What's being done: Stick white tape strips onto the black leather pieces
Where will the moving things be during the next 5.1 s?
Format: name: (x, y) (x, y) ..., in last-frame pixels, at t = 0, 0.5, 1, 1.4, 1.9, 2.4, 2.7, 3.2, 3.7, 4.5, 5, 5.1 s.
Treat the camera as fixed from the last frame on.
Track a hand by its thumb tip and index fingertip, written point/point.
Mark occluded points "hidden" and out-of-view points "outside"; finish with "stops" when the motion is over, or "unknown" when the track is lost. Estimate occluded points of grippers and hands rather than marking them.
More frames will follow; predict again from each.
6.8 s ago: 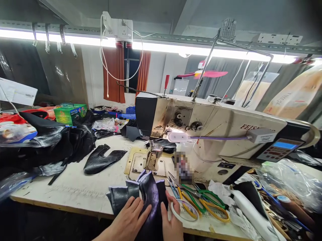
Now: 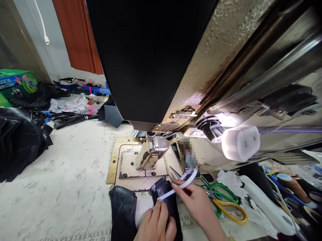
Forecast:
white tape roll: (187, 178) (189, 179) (188, 184) (192, 185) (211, 194) (189, 185) (177, 180) (169, 178) (169, 178) (176, 167) (179, 171) (181, 172)
stack of U-shaped black leather pieces: (142, 221) (143, 218) (143, 218) (145, 217) (146, 215) (144, 215) (142, 219) (142, 218) (142, 218) (142, 216) (142, 214) (143, 214)
left hand: (170, 224)/(169, 218) (168, 217)/(169, 207) (168, 213)/(170, 199) (170, 200)/(175, 193) (177, 192)/(181, 196) (177, 212)/(174, 185) (167, 219)/(169, 211) unknown
right hand: (173, 185)/(170, 183) (176, 185)/(173, 185) (177, 189)/(174, 188) (178, 191)/(172, 190) (187, 193)/(184, 188) unknown

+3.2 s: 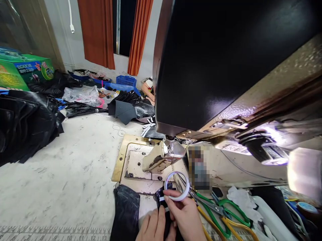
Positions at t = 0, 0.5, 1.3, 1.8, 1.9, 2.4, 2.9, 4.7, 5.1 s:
white tape roll: (177, 186) (176, 185) (184, 175) (188, 180) (189, 181) (194, 184) (191, 183) (179, 188) (177, 187)
stack of U-shaped black leather pieces: (144, 223) (144, 222) (143, 220) (144, 218) (145, 218) (144, 218) (144, 216) (144, 219) (143, 220)
right hand: (162, 195)/(161, 193) (162, 195)/(161, 193) (173, 183)/(171, 182) (176, 186)/(175, 186) (176, 185)/(175, 186) (180, 188)/(177, 188) (181, 189)/(177, 187) (165, 196)/(164, 194) (166, 197)/(162, 192)

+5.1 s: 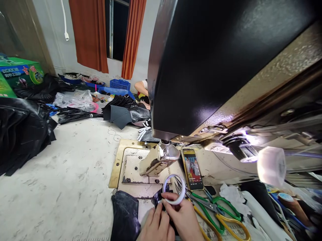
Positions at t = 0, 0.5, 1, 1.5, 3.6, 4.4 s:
white tape roll: (174, 189) (188, 186) (188, 187) (191, 187) (175, 189) (173, 188)
left hand: (168, 228)/(168, 216) (167, 222)/(168, 210) (169, 220)/(171, 204) (177, 227)/(172, 200) (165, 229)/(166, 219) (167, 229)/(167, 216)
right hand: (164, 199)/(160, 195) (174, 189)/(170, 187) (174, 189)/(171, 189) (179, 191)/(175, 190) (161, 196)/(160, 193) (162, 197)/(158, 193)

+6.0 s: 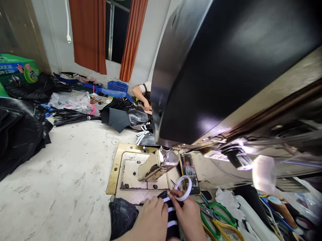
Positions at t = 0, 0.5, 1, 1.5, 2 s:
white tape roll: (182, 188) (199, 189) (219, 196) (169, 187) (167, 188)
left hand: (166, 220)/(167, 206) (174, 196)/(177, 198) (166, 202)/(169, 189) (158, 230)/(159, 220) (161, 231)/(162, 217)
right hand: (171, 193)/(169, 192) (183, 194)/(179, 188) (196, 196)/(192, 190) (158, 197)/(156, 196) (158, 198)/(154, 196)

